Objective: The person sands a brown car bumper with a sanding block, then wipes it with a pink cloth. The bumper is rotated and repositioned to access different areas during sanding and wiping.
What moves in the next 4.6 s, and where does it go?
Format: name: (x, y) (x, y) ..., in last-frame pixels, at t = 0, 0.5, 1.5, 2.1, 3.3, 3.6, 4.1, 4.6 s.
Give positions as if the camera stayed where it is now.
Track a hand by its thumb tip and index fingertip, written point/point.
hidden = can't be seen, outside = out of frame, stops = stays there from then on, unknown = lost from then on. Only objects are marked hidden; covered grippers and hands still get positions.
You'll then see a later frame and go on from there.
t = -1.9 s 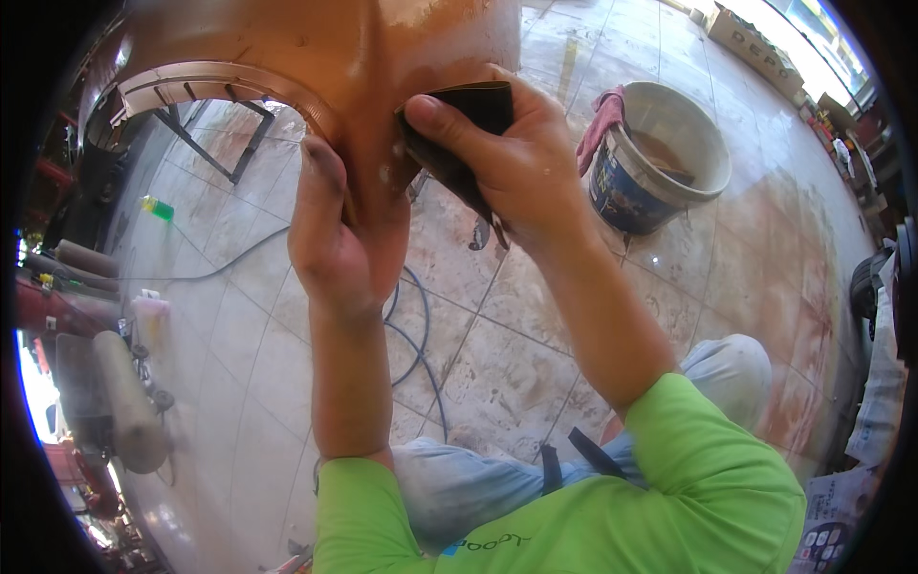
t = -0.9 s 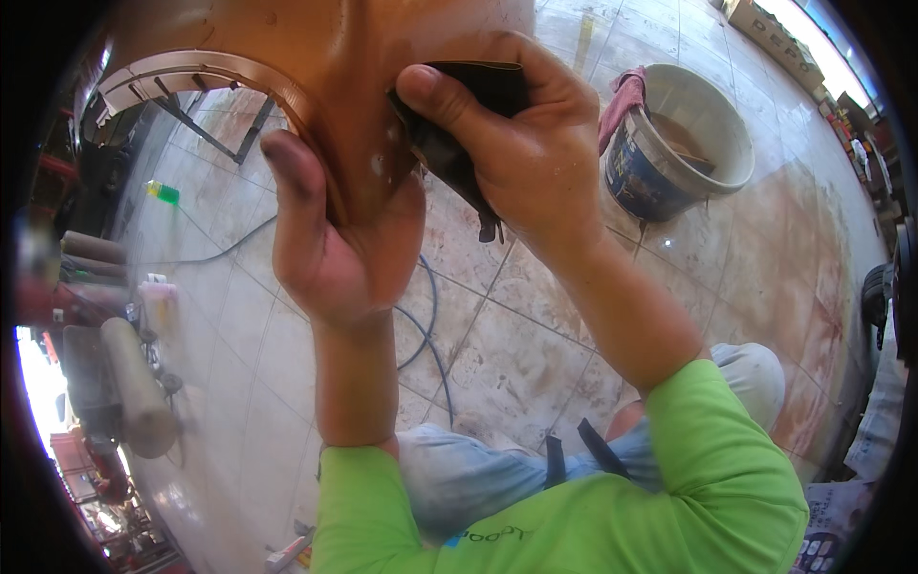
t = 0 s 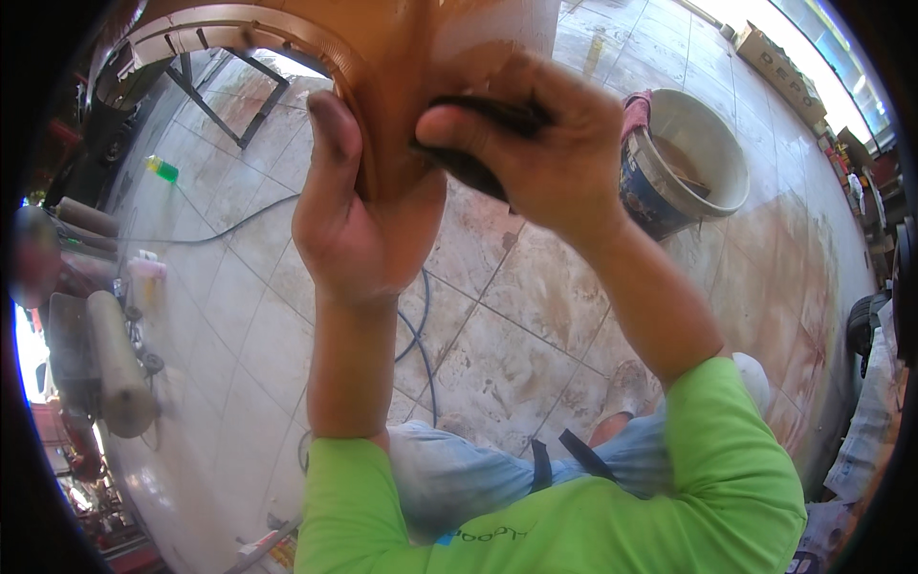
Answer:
black sanding block: (480, 136) (482, 136) (455, 144) (447, 209) (443, 190) (451, 190) (452, 173) (465, 95)
copper-brown car bumper: (380, 43) (369, 27) (361, 49) (382, 69) (355, 39) (362, 41) (363, 31) (358, 41)
left hand: (288, 107)/(397, 32) (286, 113)/(390, 34) (273, 118)/(368, 42) (282, 122)/(368, 50) (283, 134)/(380, 57) (276, 126)/(379, 47) (294, 118)/(395, 48) (282, 122)/(400, 45)
right hand: (419, 121)/(463, 113) (418, 135)/(468, 126) (393, 140)/(446, 150) (381, 170)/(451, 202) (389, 144)/(459, 177) (398, 162)/(465, 195) (392, 140)/(462, 172) (389, 79)/(469, 112)

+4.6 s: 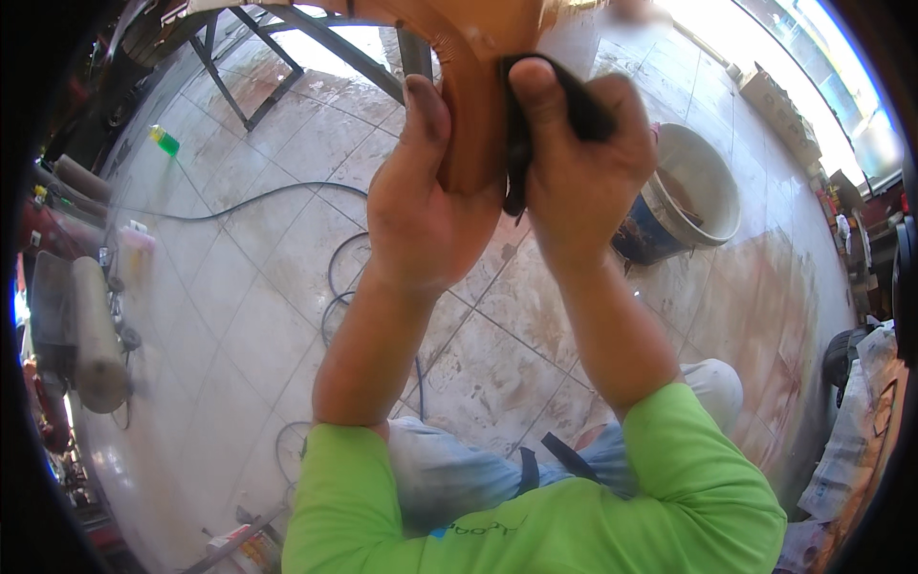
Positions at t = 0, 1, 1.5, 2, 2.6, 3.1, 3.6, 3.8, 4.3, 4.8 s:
black sanding block: (552, 112) (539, 101) (603, 36) outside outside (644, 205) (655, 164) (682, 43) outside outside
copper-brown car bumper: (473, 40) (464, 23) outside outside outside outside outside outside outside outside
left hand: (379, 93)/(506, 55) (357, 110)/(470, 57) (347, 128)/(425, 44) (367, 155)/(444, 79) (366, 157)/(369, 101) (408, 162)/(385, 122) (417, 122)/(396, 119) (547, 103)/(443, 71) (504, 109)/(454, 95) (530, 111)/(496, 90)
right hand: (493, 81)/(548, 126) (516, 152)/(523, 99) (598, 34)/(584, 16) outside outside (646, 209)/(645, 195) (660, 157)/(660, 164) (679, 25)/(666, 22) outside outside

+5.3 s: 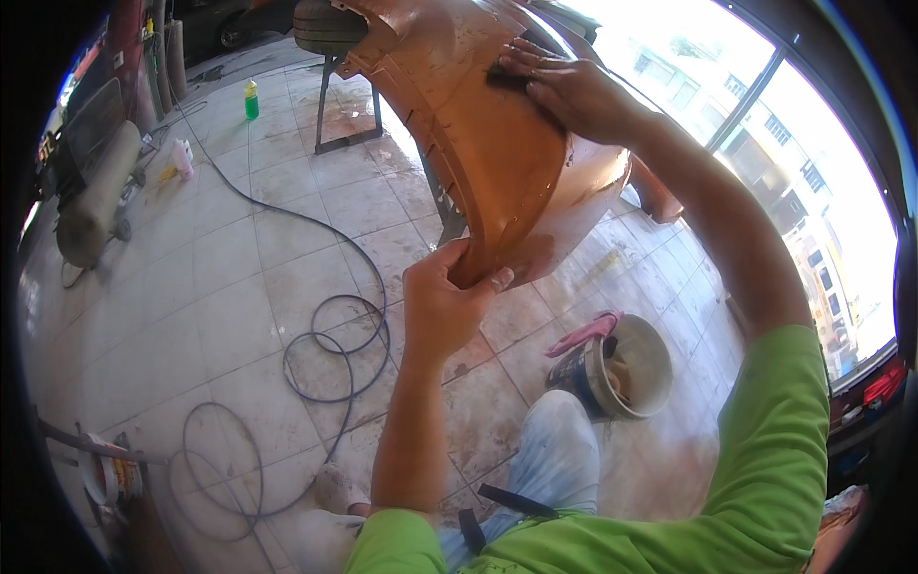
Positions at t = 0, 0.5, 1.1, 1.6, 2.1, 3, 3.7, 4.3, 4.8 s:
black sanding block: (511, 69) (536, 118) (521, 56) (510, 88) (569, 129) (524, 86) (526, 90) (546, 150) (547, 110)
copper-brown car bumper: (495, 108) (473, 112) (498, 101) (484, 101) (498, 112) (486, 123) (491, 129) (489, 138) (510, 125)
left hand: (505, 271)/(493, 249) (497, 267)/(486, 247) (520, 272)/(508, 247) (506, 271)/(497, 250) (516, 275)/(508, 254) (512, 275)/(506, 256) (512, 282)/(504, 263) (508, 283)/(499, 262) (520, 282)/(512, 265)
right hand: (537, 90)/(504, 67) (557, 162)/(516, 136) (547, 74)/(518, 56) (522, 120)/(488, 91) (587, 166)/(553, 145) (554, 114)/(522, 87) (559, 126)/(530, 101) (554, 180)/(523, 156) (548, 141)/(528, 106)

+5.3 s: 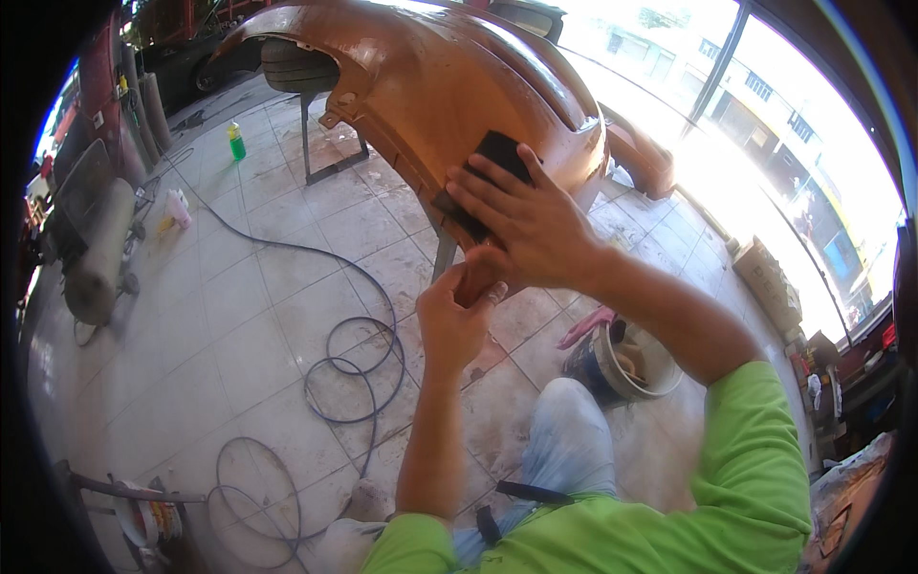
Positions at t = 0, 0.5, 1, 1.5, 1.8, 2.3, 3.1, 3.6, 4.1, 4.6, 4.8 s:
black sanding block: (485, 179) (489, 189) (415, 93) (403, 67) (441, 131) (377, 29) (386, 53) (436, 33) (455, 37) (648, 385) (594, 419)
copper-brown car bumper: (466, 108) (437, 108) (431, 117) (448, 103) (406, 103) (425, 54) (425, 65) (433, 88) (448, 108) (408, 177) (398, 184)
left hand: (493, 290)/(484, 272) (504, 286)/(492, 267) (505, 281)/(495, 268) (514, 280)/(504, 266) (512, 282)/(503, 266) (537, 271)/(526, 250) (543, 299)/(530, 286) (522, 295)/(514, 285) (468, 277)/(445, 287) (389, 258)/(374, 298) (415, 266)/(357, 287)
right hand: (460, 248)/(450, 177) (469, 250)/(454, 175) (399, 151)/(400, 94) (392, 97)/(394, 66) (439, 183)/(424, 118) (372, 62)/(378, 43) (368, 75)/(378, 56) (420, 56)/(425, 38) (452, 45)/(448, 36) (642, 394)/(644, 383) (602, 415)/(603, 414)

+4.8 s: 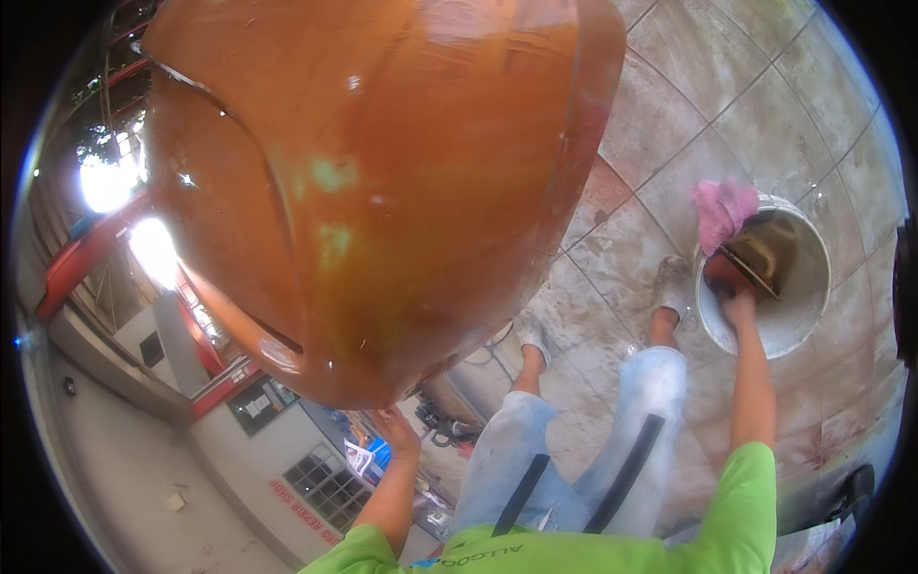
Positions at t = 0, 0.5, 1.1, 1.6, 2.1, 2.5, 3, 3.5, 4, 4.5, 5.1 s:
black sanding block: (724, 290) (732, 296) (290, 321) (306, 367) (292, 332) (326, 373) (287, 334) (212, 278) (217, 291) (359, 379) (324, 347)
copper-brown car bumper: (380, 179) (357, 150) (318, 117) (321, 127) (323, 139) (330, 147) (337, 148) (352, 132) (341, 123) (329, 146) (326, 151)
left hand: (382, 409)/(384, 380) (334, 395)/(356, 359) (372, 356)/(396, 326) (363, 357)/(387, 334) (354, 359)/(381, 334) (356, 361)/(380, 340) (359, 355)/(386, 335) (385, 363)/(409, 341) (379, 367)/(404, 349) (354, 361)/(381, 338) (345, 360)/(377, 337)
right hand: (732, 291)/(740, 285) (722, 305)/(722, 289) (303, 346)/(284, 312) (315, 373)/(288, 337) (308, 363)/(291, 324) (326, 384)/(309, 348) (302, 367)/(280, 325) (230, 305)/(217, 265) (241, 316)/(222, 270) (355, 380)/(328, 338) (336, 369)/(308, 326)

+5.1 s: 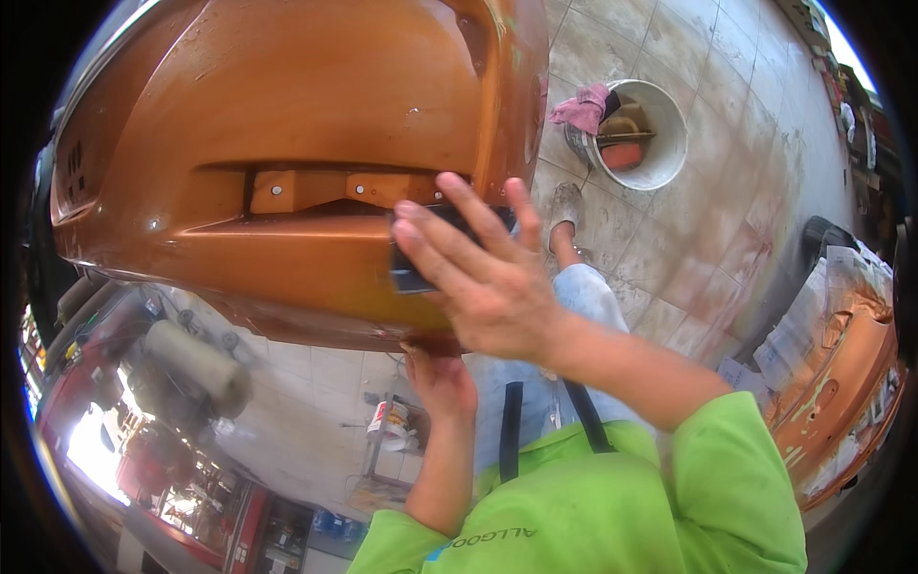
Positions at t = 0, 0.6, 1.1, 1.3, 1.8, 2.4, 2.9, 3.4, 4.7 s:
black sanding block: (438, 251) (417, 243) (425, 217) (448, 245) (450, 230) (445, 232) (492, 243) (409, 240) (396, 260)
copper-brown car bumper: (308, 143) (295, 139) (251, 140) (251, 132) (246, 139) (295, 144) (294, 149) (296, 138) (297, 149)
left hand: (404, 348)/(413, 317) (417, 337)/(416, 309) (429, 327)/(430, 306) (431, 327)/(431, 304) (432, 327)/(434, 304) (414, 336)/(419, 310) (411, 342)/(414, 313) (413, 338)/(413, 309) (414, 341)/(418, 315)
right hand: (451, 282)/(420, 227) (416, 280)/(402, 209) (445, 257)/(428, 193) (449, 271)/(436, 207) (469, 269)/(453, 207) (461, 271)/(448, 209) (481, 278)/(468, 223) (425, 283)/(412, 223) (418, 287)/(395, 217)

